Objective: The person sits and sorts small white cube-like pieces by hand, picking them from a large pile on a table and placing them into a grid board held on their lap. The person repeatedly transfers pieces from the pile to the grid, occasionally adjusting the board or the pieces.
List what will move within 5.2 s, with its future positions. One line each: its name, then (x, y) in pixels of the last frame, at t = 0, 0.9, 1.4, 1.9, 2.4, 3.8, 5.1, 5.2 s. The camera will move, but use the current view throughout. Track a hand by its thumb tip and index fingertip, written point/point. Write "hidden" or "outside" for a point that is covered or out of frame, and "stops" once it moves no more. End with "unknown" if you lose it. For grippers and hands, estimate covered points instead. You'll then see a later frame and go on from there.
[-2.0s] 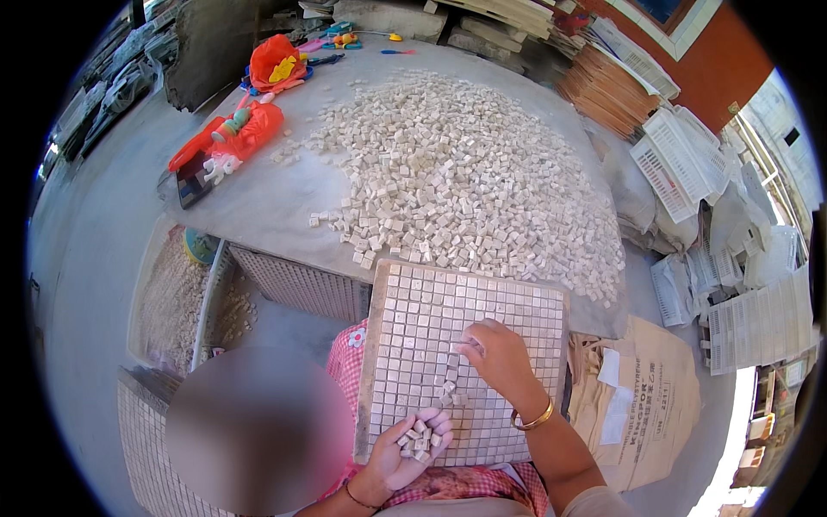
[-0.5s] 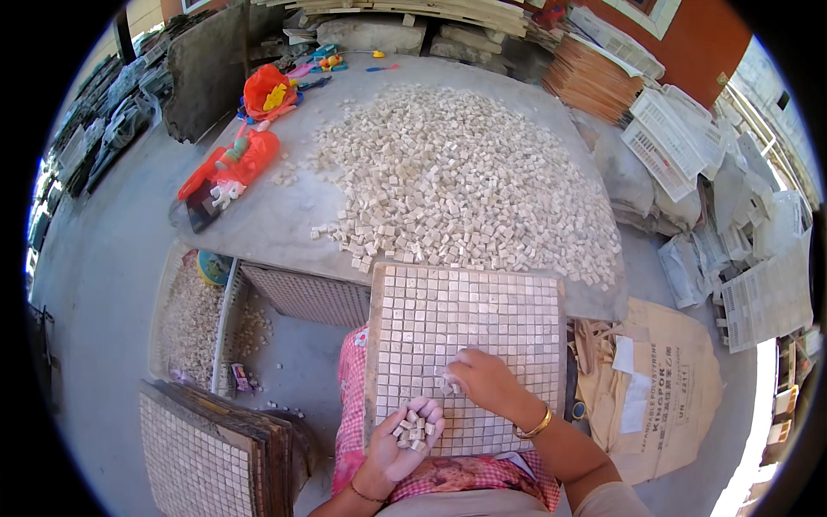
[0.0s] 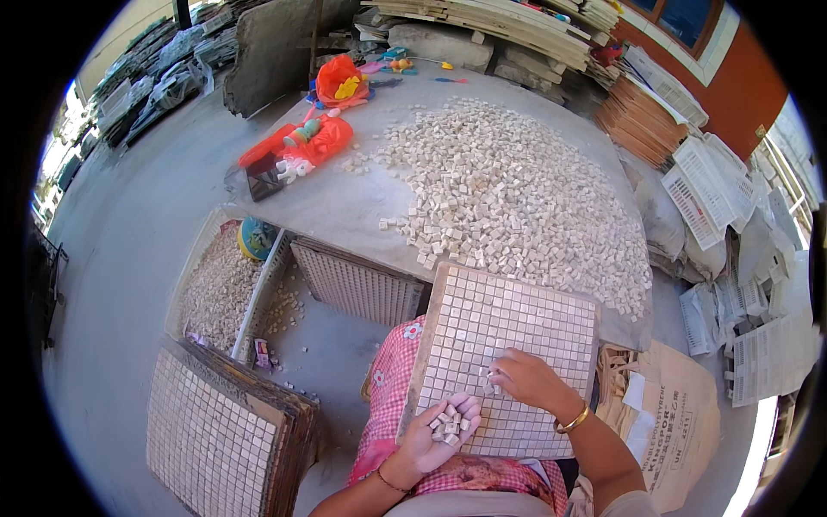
handful of small white stone tiles: (448, 424) (442, 427) (429, 424) (426, 425) (424, 426) (424, 424) (426, 413) (424, 412)
left hand: (442, 402)/(465, 394) (434, 404)/(456, 399) (421, 399)/(441, 392) (413, 402)/(438, 396) (415, 402)/(434, 396) (411, 400)/(435, 392) (407, 391)/(437, 379) (406, 391)/(436, 378)
right hand: (497, 379)/(498, 373) (478, 374)/(485, 371) (467, 383)/(473, 377) (474, 378)/(481, 366) (501, 355)/(502, 348) (428, 322)/(430, 317) (479, 366)/(486, 355) (481, 365)/(485, 358)

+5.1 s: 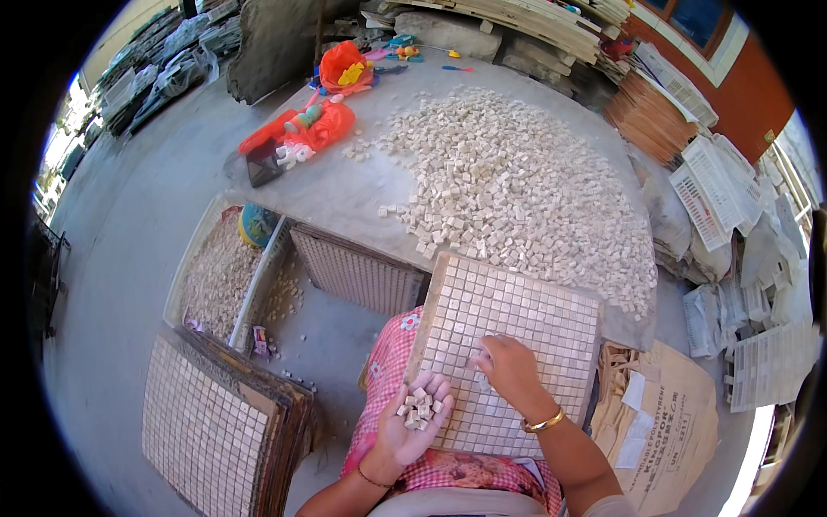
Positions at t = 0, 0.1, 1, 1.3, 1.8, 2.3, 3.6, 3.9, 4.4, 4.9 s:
handful of small white stone tiles: (419, 408) (416, 407) (410, 390) (400, 389) (430, 398) (444, 411) (429, 408) (424, 412) (422, 412) (418, 405)
left hand: (399, 386)/(431, 373) (399, 385)/(430, 372) (390, 370)/(417, 356) (382, 370)/(403, 353) (415, 375)/(442, 361) (433, 387)/(460, 375) (415, 385)/(440, 372) (410, 388)/(436, 374) (409, 388)/(434, 374) (403, 382)/(428, 369)
right hand: (474, 361)/(482, 349) (476, 360)/(481, 352) (480, 368)/(483, 366) (474, 361)/(481, 361) (462, 405)/(464, 389) (494, 385)/(493, 382) (488, 369)/(494, 364) (495, 391)/(498, 382) (511, 356)/(514, 351) (484, 394)/(485, 377)

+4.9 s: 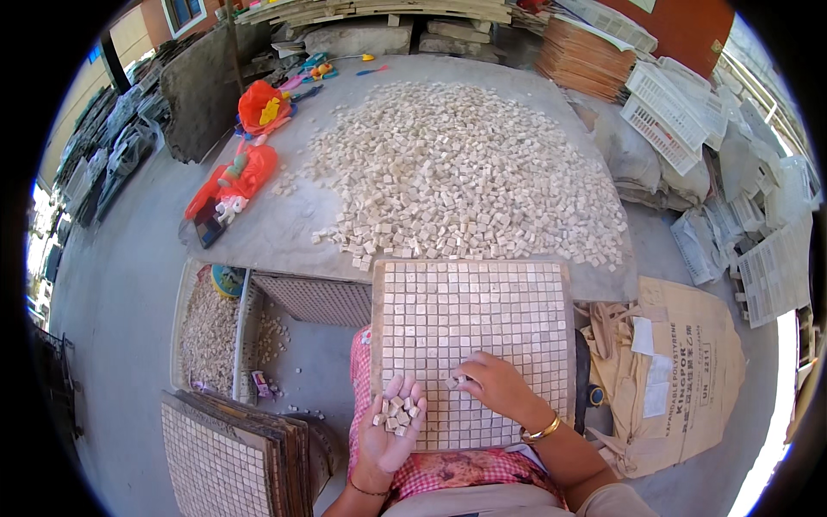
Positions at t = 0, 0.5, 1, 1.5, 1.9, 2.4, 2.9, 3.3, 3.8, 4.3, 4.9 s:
handful of small white stone tiles: (395, 414) (398, 416) (411, 419) (324, 418) (307, 404) (396, 185) hidden hidden hidden hidden hidden
left hand: (375, 395)/(398, 376) (377, 396)/(400, 378) (395, 399)/(417, 383) (310, 394)/(317, 392) (294, 381)/(301, 377) (370, 144)/(386, 165) (505, 332)/(488, 278) (511, 358)/(490, 303) (526, 369)/(502, 318) (499, 353)/(470, 306) (499, 349)/(473, 303)
right hand: (460, 389)/(457, 372) (465, 383)/(462, 375) (447, 397)/(443, 383) (462, 470)/(457, 457) (531, 431)/(529, 428) (549, 423)/(548, 420) (557, 409)/(556, 405) (563, 402)/(563, 399) (538, 338)/(533, 329) (498, 329)/(503, 288) (499, 296)/(499, 288)

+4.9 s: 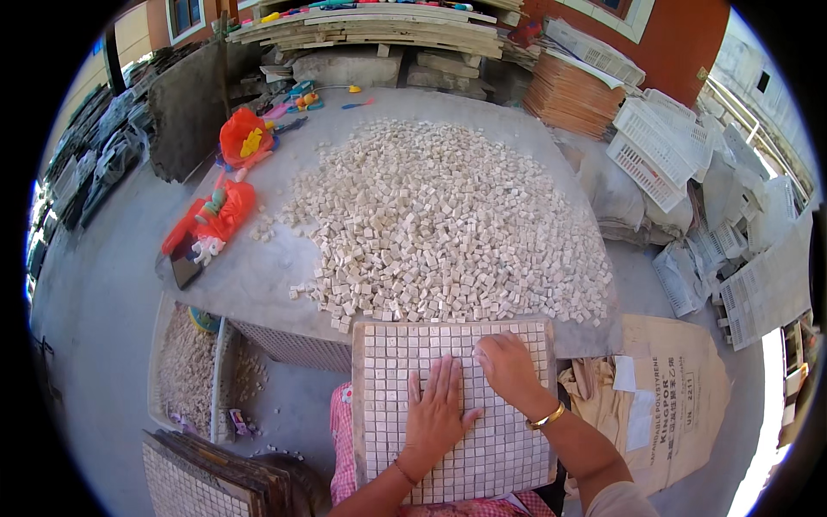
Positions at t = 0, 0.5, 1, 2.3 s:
small white stone tile: (478, 352) (459, 326) (362, 417) (365, 439)
small white stone tile: hidden hidden (414, 268) (488, 345)
left hand: (480, 409)/(455, 365) (401, 408)/(413, 400) (332, 406)/(372, 399) (351, 433)/(367, 438)
right hand: (481, 358)/(481, 350) (464, 330)/(459, 321) (422, 279)/(414, 271) (485, 354)/(484, 344)

